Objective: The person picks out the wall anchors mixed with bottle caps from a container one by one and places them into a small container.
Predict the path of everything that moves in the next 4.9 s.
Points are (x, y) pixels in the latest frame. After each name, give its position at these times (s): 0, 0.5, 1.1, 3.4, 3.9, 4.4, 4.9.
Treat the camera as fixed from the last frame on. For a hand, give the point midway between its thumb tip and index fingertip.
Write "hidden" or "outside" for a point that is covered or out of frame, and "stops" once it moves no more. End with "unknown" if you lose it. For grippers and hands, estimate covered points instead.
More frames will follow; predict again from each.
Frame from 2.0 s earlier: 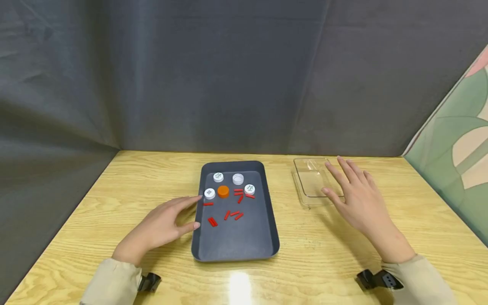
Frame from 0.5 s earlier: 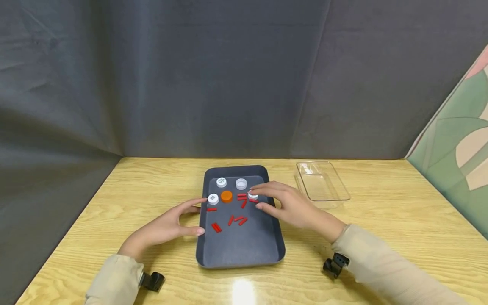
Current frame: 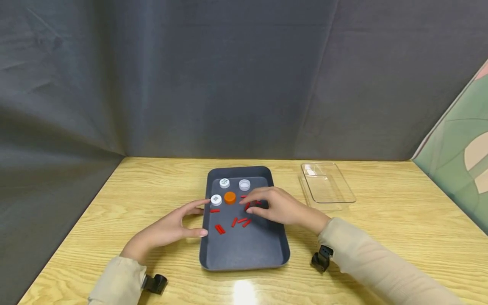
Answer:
red plastic wall anchor: (242, 220) (242, 220) (241, 220) (275, 199) (292, 192) (307, 187) (319, 183)
right hand: (249, 209) (245, 216) (247, 222) (282, 202) (300, 194) (315, 189) (326, 184)

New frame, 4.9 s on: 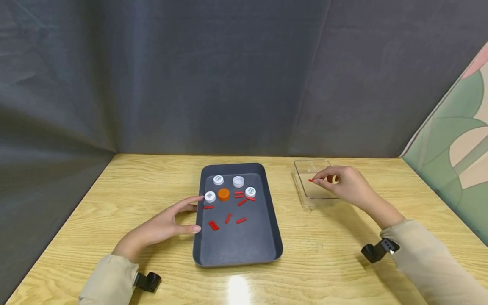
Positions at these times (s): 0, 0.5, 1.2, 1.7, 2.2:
red plastic wall anchor: (312, 180) (313, 177) (308, 190) stops

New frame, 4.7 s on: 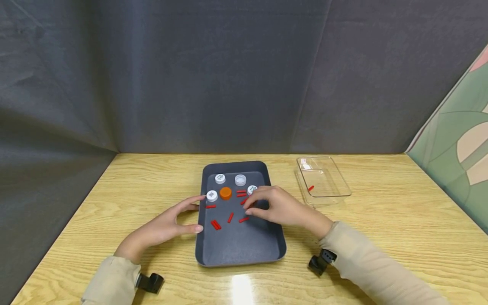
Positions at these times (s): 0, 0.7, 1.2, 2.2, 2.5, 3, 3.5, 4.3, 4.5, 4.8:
red plastic wall anchor: (244, 219) (244, 219) (243, 220) (243, 219) (244, 217) (251, 211) (263, 205) (284, 192) (289, 189) (299, 183)
right hand: (251, 213) (247, 219) (247, 223) (247, 221) (248, 218) (257, 212) (267, 208) (290, 195) (295, 192) (304, 186)

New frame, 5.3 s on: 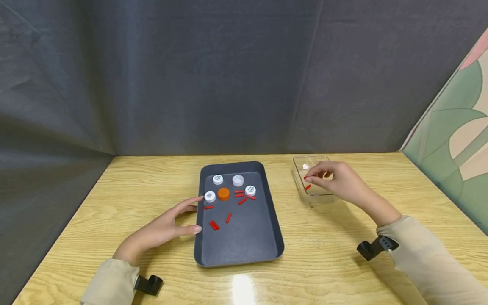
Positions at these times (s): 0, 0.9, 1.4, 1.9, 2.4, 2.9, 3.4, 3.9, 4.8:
red plastic wall anchor: (307, 177) (316, 177) (311, 194) stops

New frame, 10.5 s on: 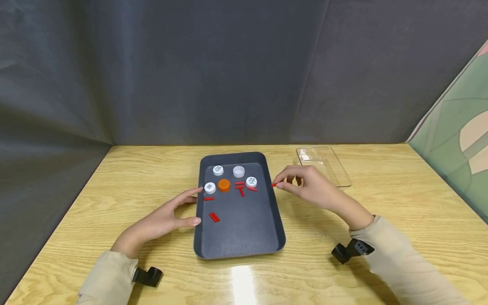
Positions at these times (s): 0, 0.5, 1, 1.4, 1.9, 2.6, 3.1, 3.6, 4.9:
red plastic wall anchor: (275, 184) (289, 181) (301, 174) (309, 170) (316, 170) (320, 170) (320, 170) (313, 185) hidden
right hand: (281, 186) (295, 182) (306, 177) (315, 172) (322, 171) (325, 171) (326, 170) (327, 169) (284, 179)

